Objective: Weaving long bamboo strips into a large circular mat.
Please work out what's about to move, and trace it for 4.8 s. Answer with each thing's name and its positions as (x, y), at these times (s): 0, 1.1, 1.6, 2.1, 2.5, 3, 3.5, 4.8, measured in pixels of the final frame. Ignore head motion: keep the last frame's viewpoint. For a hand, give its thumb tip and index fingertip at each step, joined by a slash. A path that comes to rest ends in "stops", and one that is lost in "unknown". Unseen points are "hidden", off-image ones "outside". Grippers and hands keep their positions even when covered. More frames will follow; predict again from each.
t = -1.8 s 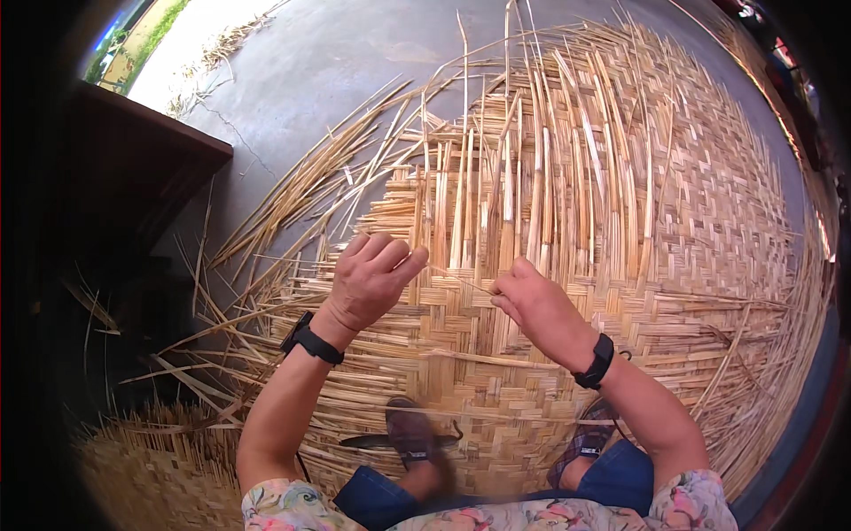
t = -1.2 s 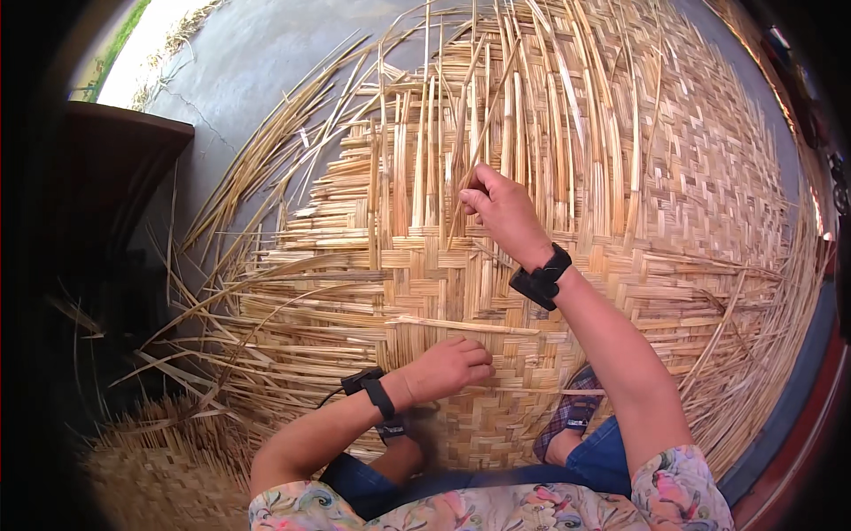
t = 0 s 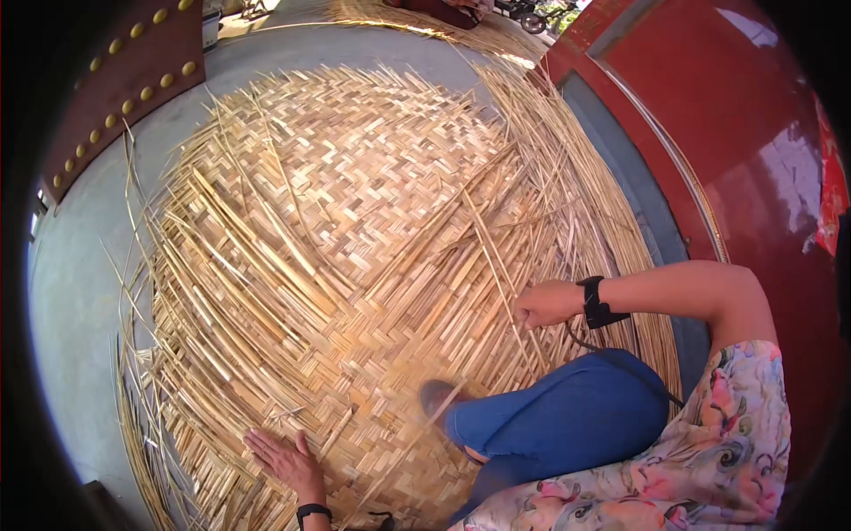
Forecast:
thin bamboo strip: (493, 255) (516, 295) (523, 291) (465, 235) stops
long narrow bamboo strip: (507, 305) (497, 322) (506, 320) (507, 308) (490, 309) (490, 309) (490, 309) hidden
wide flat bamboo strip: hidden hidden hidden hidden hidden hidden (594, 229) (250, 412)
left hand: (300, 430)/(253, 429) (304, 390)/(288, 361) (312, 386)/(304, 360) (427, 405)/(429, 393) (401, 403)/(399, 400) (381, 377)/(376, 375) (421, 347)/(413, 342) (249, 389)/(270, 378)
right hand: (533, 325)/(532, 320) (551, 384)/(554, 383) (558, 380)/(561, 381) (514, 349)/(509, 348) (541, 328)/(535, 321) (606, 293)/(617, 288) (593, 270)/(590, 268) (357, 331)/(346, 324)

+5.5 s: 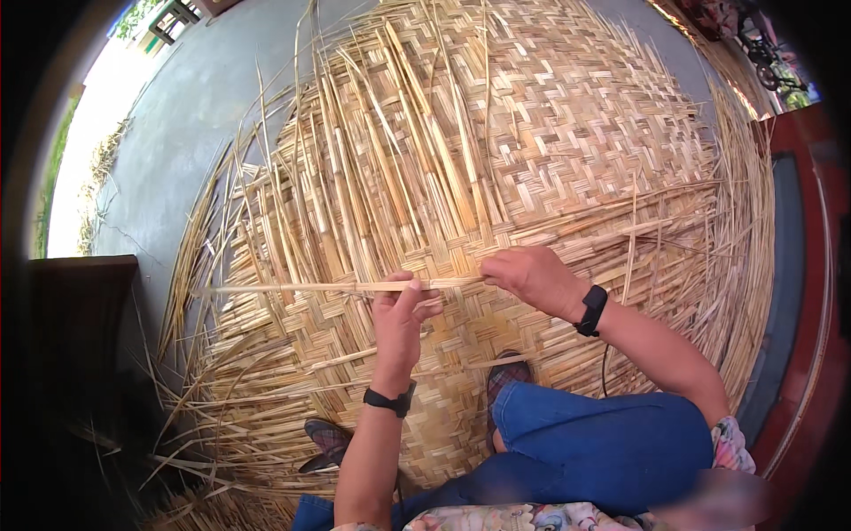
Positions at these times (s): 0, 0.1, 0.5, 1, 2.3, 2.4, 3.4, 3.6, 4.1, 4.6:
wide flat bamboo strip: (352, 287) (371, 301) (416, 146) hidden (516, 135) (500, 132) (323, 270) (297, 298) (380, 134) (430, 123)
left hand: (415, 283)/(411, 276) (426, 294)/(425, 290) (428, 229)/(417, 220) (408, 226)/(406, 222) (443, 188)/(431, 189) (447, 185)/(438, 187) (324, 273)/(327, 270) (347, 239)/(355, 238) (341, 195)/(382, 205) (399, 195)/(382, 168)
right hand: (493, 282)/(501, 271) (498, 288)/(507, 279) (509, 251)/(501, 256) (536, 256)/(522, 257) (522, 203)/(512, 199) (504, 184)/(499, 180) (474, 226)/(478, 211) (418, 252)/(413, 237) (429, 242)/(439, 241) (425, 248)/(419, 240)

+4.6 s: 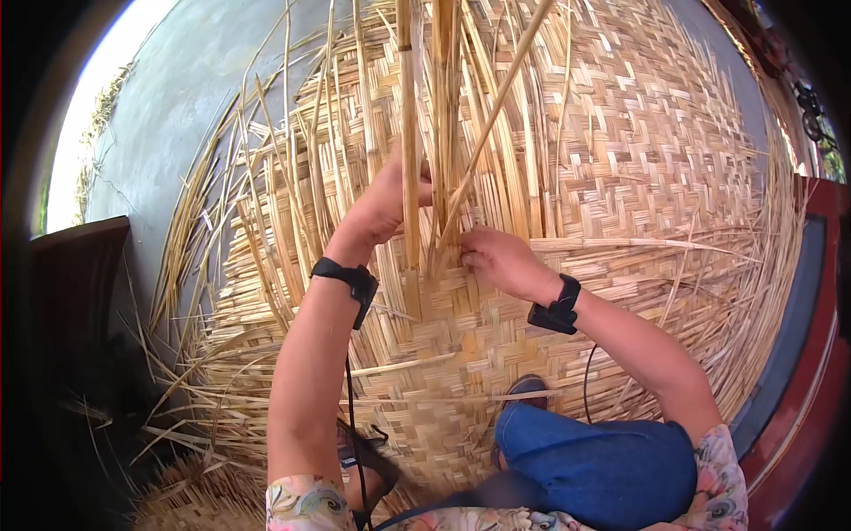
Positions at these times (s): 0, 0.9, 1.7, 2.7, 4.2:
wide flat bamboo strip: (499, 106) (275, 290) (289, 359) (256, 295) (259, 284)
left hand: (453, 196)/(432, 152) (300, 279)/(304, 275) (346, 247)/(349, 235) (244, 293)/(245, 285) (277, 272)/(274, 258)
right hand: (469, 256)/(462, 243) (509, 266)/(482, 242) (395, 286)/(392, 279) (328, 253)/(322, 241) (352, 242)/(357, 220)

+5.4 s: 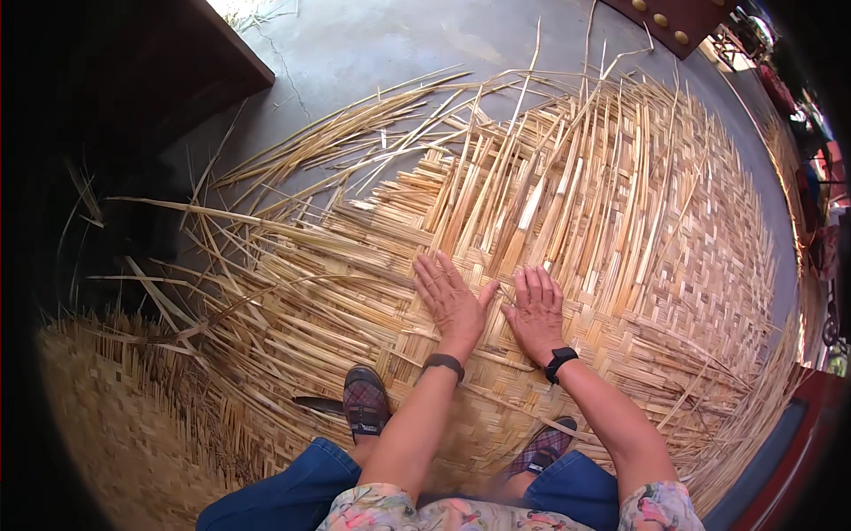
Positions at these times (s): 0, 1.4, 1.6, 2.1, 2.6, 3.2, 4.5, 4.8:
long pale bamboo strip: (685, 348) (698, 353) (707, 354) (652, 209) (703, 242) (692, 238) (685, 221) (703, 187)
left hand: (493, 283)/(437, 254) (458, 293)/(453, 240) (580, 299)/(589, 257) (637, 288)/(630, 311) (646, 299)/(637, 312) (640, 298)/(637, 292) (646, 287)/(656, 274) (639, 286)/(635, 276)
right hand: (505, 309)/(520, 273) (636, 328)/(637, 324) (688, 345)/(684, 341) (624, 315)/(629, 309) (642, 320)/(646, 313) (644, 313)/(644, 304) (640, 329)/(639, 318) (638, 310)/(643, 314)

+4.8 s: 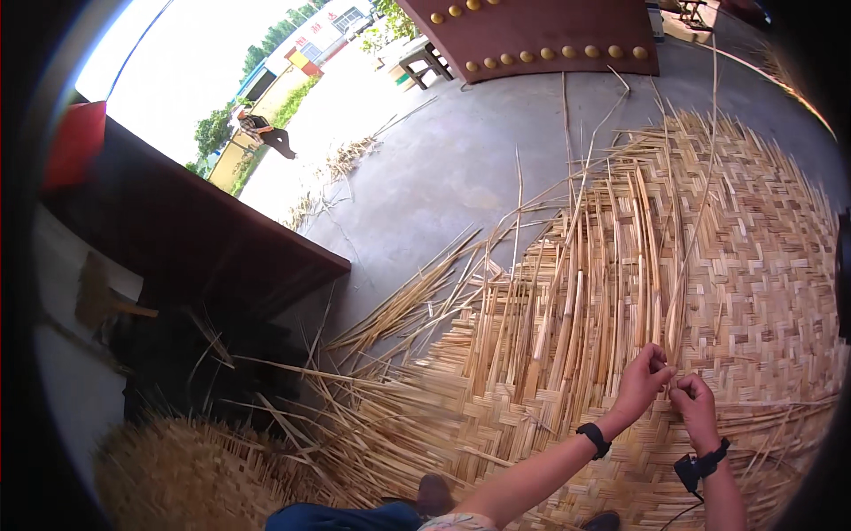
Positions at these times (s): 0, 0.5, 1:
long pale bamboo strip: (694, 232) (587, 297) (711, 330)
left hand: (671, 368)/(665, 359) (629, 356)/(630, 352) (621, 378)/(619, 369)
right hand: (673, 393)/(679, 394) (655, 419)/(658, 416) (700, 385)/(704, 380)

